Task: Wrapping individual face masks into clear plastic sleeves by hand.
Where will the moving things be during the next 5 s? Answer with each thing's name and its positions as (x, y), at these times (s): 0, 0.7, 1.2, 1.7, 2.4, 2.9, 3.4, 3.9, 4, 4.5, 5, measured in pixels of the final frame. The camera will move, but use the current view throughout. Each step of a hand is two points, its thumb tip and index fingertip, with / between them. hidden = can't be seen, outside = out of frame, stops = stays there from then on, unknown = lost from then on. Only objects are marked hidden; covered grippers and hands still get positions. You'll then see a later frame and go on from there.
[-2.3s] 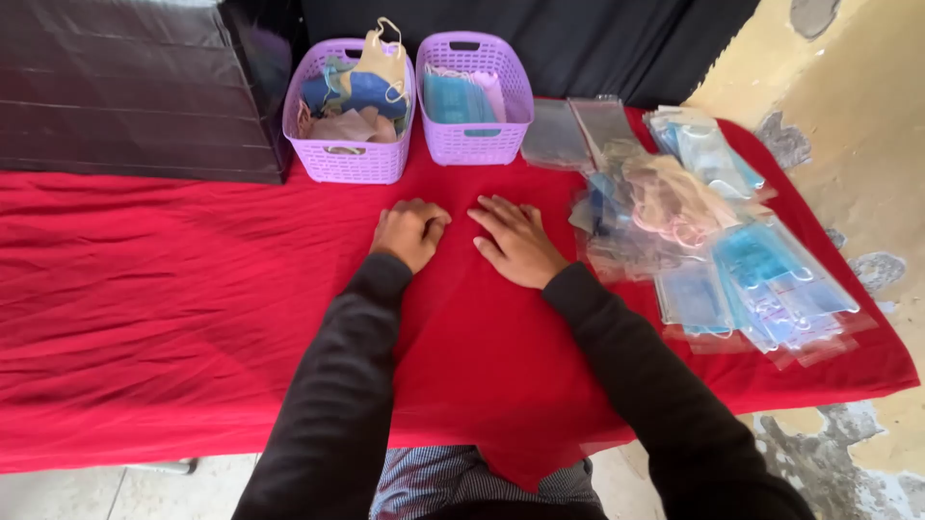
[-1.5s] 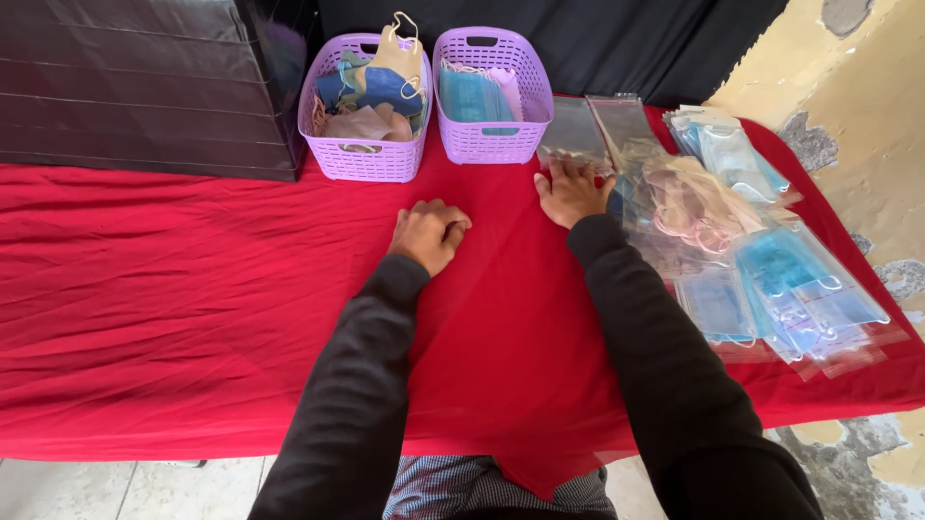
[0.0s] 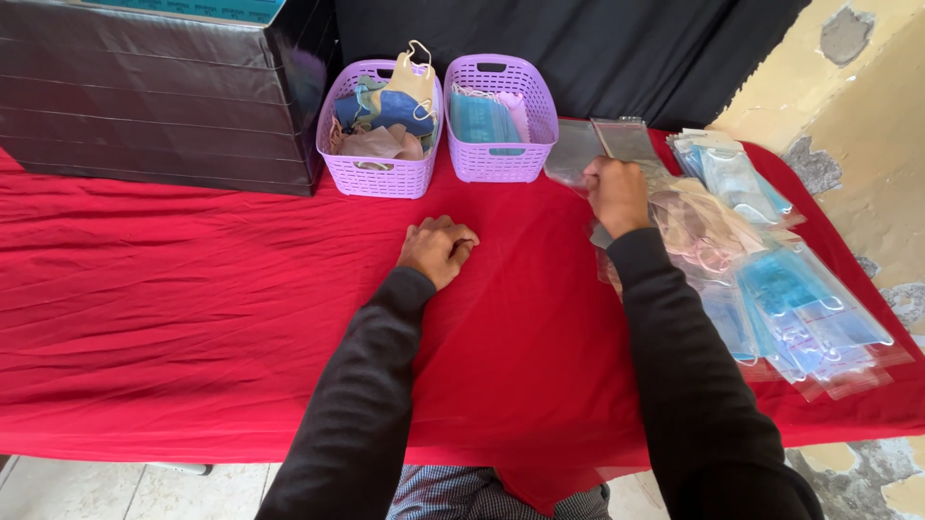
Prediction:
clear plastic sleeve: (575, 156) (534, 222) (493, 257) (472, 282) (472, 281) (475, 240) (450, 209) (460, 232) (460, 245) (476, 239) (484, 223)
pale pink folded face mask: (376, 143) (376, 143) (376, 143) (376, 143) (387, 130) (486, 169) (544, 224) (582, 219) stops
left hand: (469, 245)/(473, 244) (433, 211)/(445, 205) (463, 247)/(461, 226) (471, 258)/(460, 239) (469, 252)/(464, 248) (436, 223)/(431, 196) (418, 199)/(393, 173) (446, 221)/(444, 178) (444, 220)/(447, 179) (468, 218)/(486, 221) (471, 223)/(470, 218)
right hand: (589, 179)/(589, 178) (530, 214)/(528, 216) (487, 294)/(469, 273) (384, 151)/(392, 150) (398, 112)/(400, 100) (519, 147)/(505, 140) (548, 196)/(545, 189) (479, 238)/(480, 189) (477, 248)/(466, 209) (493, 228)/(492, 219) (495, 226)/(494, 223)

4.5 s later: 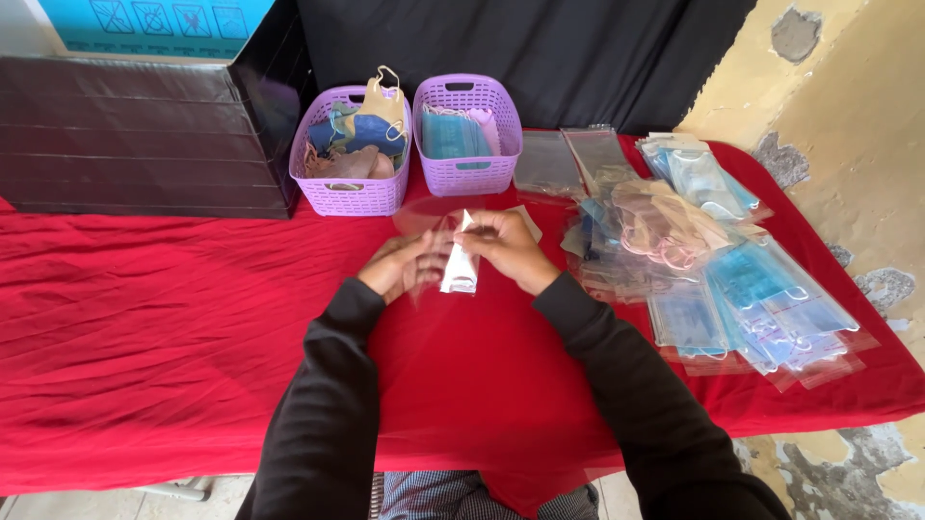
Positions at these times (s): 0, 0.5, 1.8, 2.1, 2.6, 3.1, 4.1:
clear plastic sleeve: (441, 251) (449, 236) (457, 208) (446, 216) (428, 222) stops
left hand: (433, 231)/(454, 234) (440, 237)/(440, 231) (413, 213)/(405, 205) (406, 214)/(407, 211) (387, 205)/(393, 208) (396, 214)/(406, 211) (396, 203)/(425, 209)
right hand: (458, 240)/(456, 231) (459, 237)/(459, 235) (469, 216)/(477, 209) (460, 226)/(467, 224) (471, 241)/(444, 226) (476, 270)/(429, 218) (449, 258)/(424, 239)

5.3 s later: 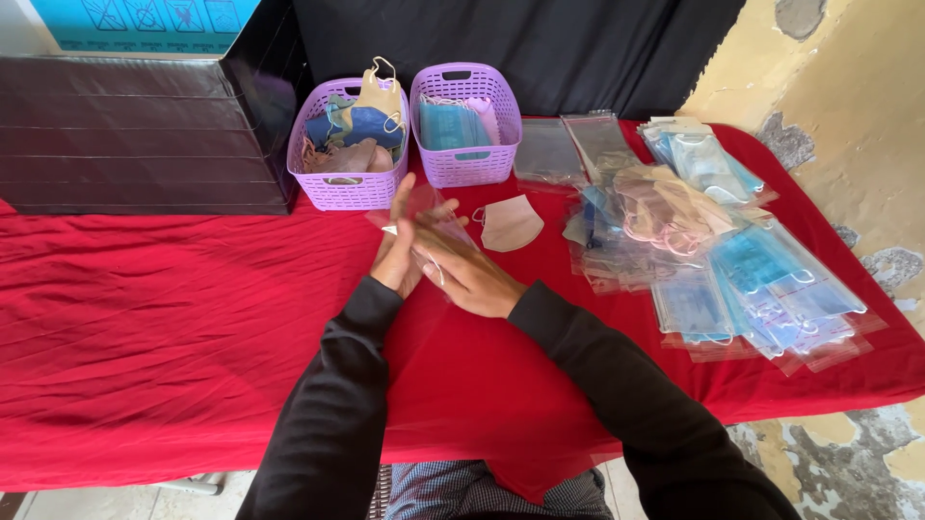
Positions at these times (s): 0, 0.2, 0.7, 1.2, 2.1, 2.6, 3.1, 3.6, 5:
clear plastic sleeve: (422, 225) (408, 226) (398, 225) (398, 226) (385, 211) (383, 218) (393, 215) (385, 200) (432, 225)
pale pink folded face mask: (510, 224) (510, 224) (496, 228) (507, 247) (467, 220) (451, 231) (449, 247) (447, 229) (438, 235)
left hand: (401, 221)/(408, 178) (397, 209)/(390, 175) (365, 191)/(357, 174) (365, 191)/(360, 174) (373, 196)/(337, 166) (384, 199)/(336, 166) (370, 193)/(338, 166) (333, 198)/(340, 170) (415, 216)/(422, 179)
right hand: (419, 266)/(395, 233) (421, 265)/(396, 225) (504, 235)/(477, 185) (509, 231)/(476, 224) (483, 209)/(486, 209) (472, 217)/(475, 217) (464, 234)/(470, 230) (461, 220)/(465, 210) (465, 221)/(462, 223)

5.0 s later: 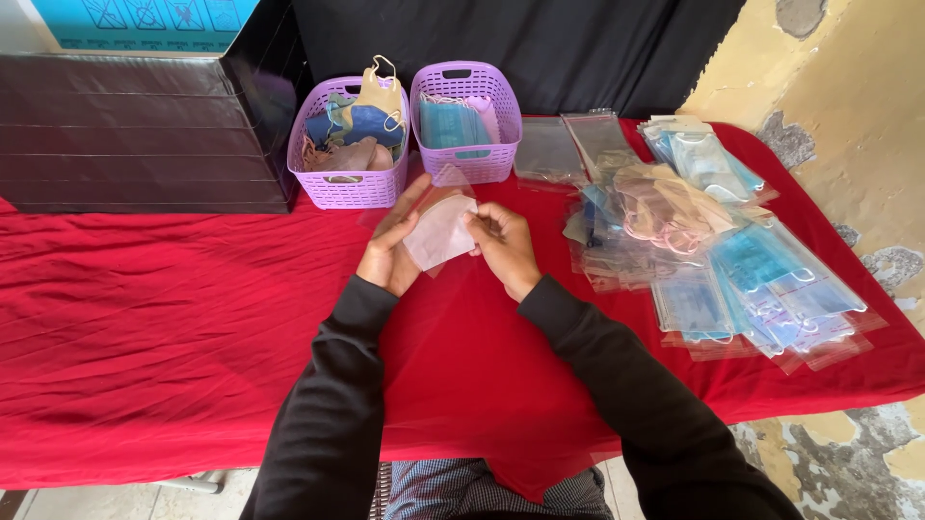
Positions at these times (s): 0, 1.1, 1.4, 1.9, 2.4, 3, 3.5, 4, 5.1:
pale pink folded face mask: (439, 231) (438, 222) (444, 222) (447, 214) (433, 210) (443, 212) (433, 208) (437, 205) (441, 208)
left hand: (416, 212)/(423, 176) (416, 213)/(423, 173) (429, 215)/(429, 181) (427, 209)/(437, 203) (419, 207)/(427, 202) (430, 210)/(437, 208) (415, 201)/(425, 197) stops
right hand: (466, 217)/(463, 220) (480, 207)/(476, 201) (481, 202)/(479, 207) (489, 197)/(500, 196) (467, 218)/(473, 211) (468, 213)/(471, 198) (453, 248)/(448, 226) (452, 229)/(469, 240) (448, 226)/(448, 236)

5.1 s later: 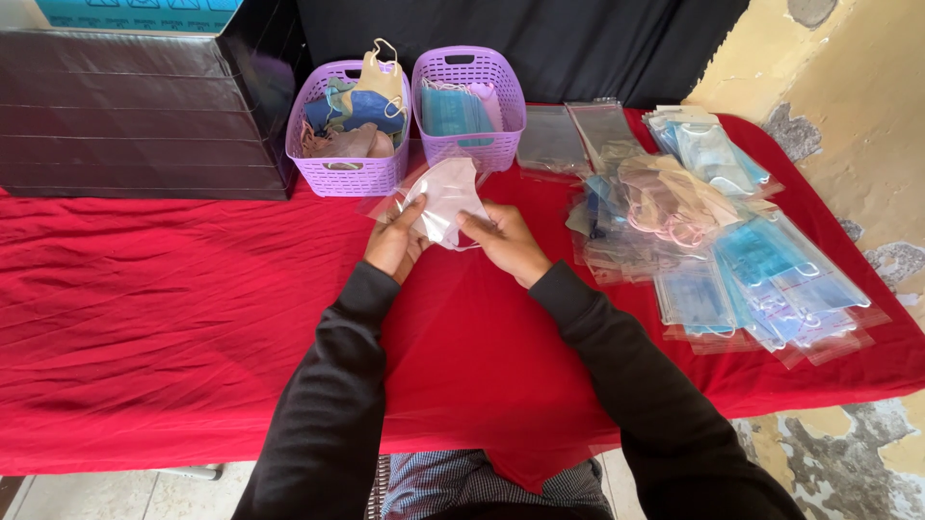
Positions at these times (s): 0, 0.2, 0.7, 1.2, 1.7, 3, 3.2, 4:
clear plastic sleeve: (434, 198) (434, 192) (443, 194) (452, 203) (449, 200) (456, 199) (444, 189) (425, 181)
pale pink folded face mask: (445, 199) (449, 194) (458, 195) (458, 204) (458, 204) (464, 197) (445, 187) (425, 183)
left hand: (426, 193)/(433, 191) (420, 190)/(434, 183) (449, 211)/(464, 211) (418, 197)/(426, 155) (395, 194)/(414, 150) (452, 210)/(460, 197) (427, 196)/(437, 186) (407, 186)/(423, 175)
right hand: (452, 218)/(452, 228) (462, 211)/(462, 223) (465, 202)/(469, 224) (469, 212)/(483, 208) (480, 203)/(481, 202) (478, 202)/(488, 211) (475, 199)/(494, 182) (471, 224)/(456, 189)

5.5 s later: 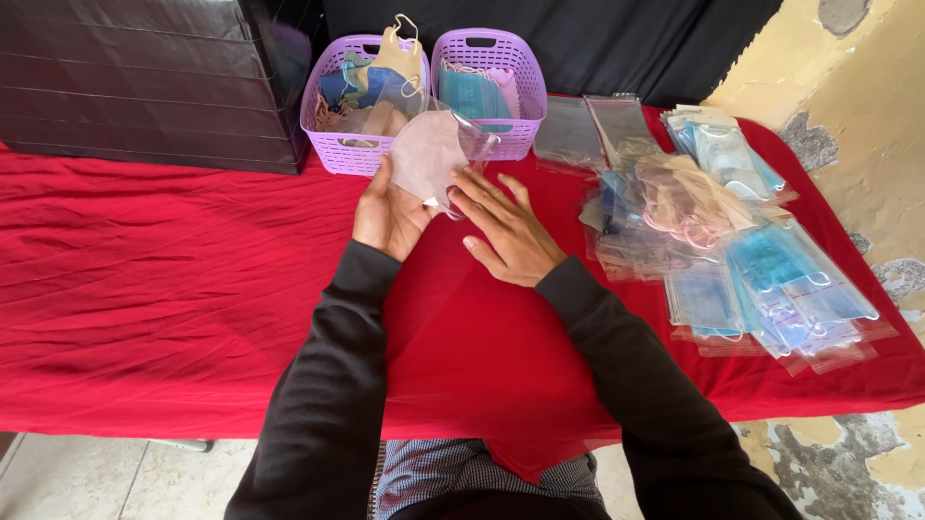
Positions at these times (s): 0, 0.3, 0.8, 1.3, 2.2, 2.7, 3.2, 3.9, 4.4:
clear plastic sleeve: (439, 159) (442, 161) (455, 172) (440, 181) (428, 190) (429, 184) (432, 181) (425, 171) (427, 175)
pale pink folded face mask: (429, 156) (434, 160) (448, 172) (432, 177) (418, 186) (419, 179) (424, 176) stops
left hand: (384, 156)/(420, 139) (388, 154)/(430, 142) (384, 154)/(450, 148) (370, 165)/(425, 151) (378, 159)/(410, 131) (376, 157)/(418, 138) (388, 163)/(434, 148) (384, 159)/(417, 136) (396, 168)/(435, 149)
right hand: (466, 237)/(447, 195) (464, 237)/(446, 191) (454, 236)/(437, 186) (448, 247)/(431, 189) (446, 260)/(418, 222) (442, 257)/(416, 209) (441, 257)/(423, 202) (445, 231)/(442, 179) (449, 232)/(443, 175)

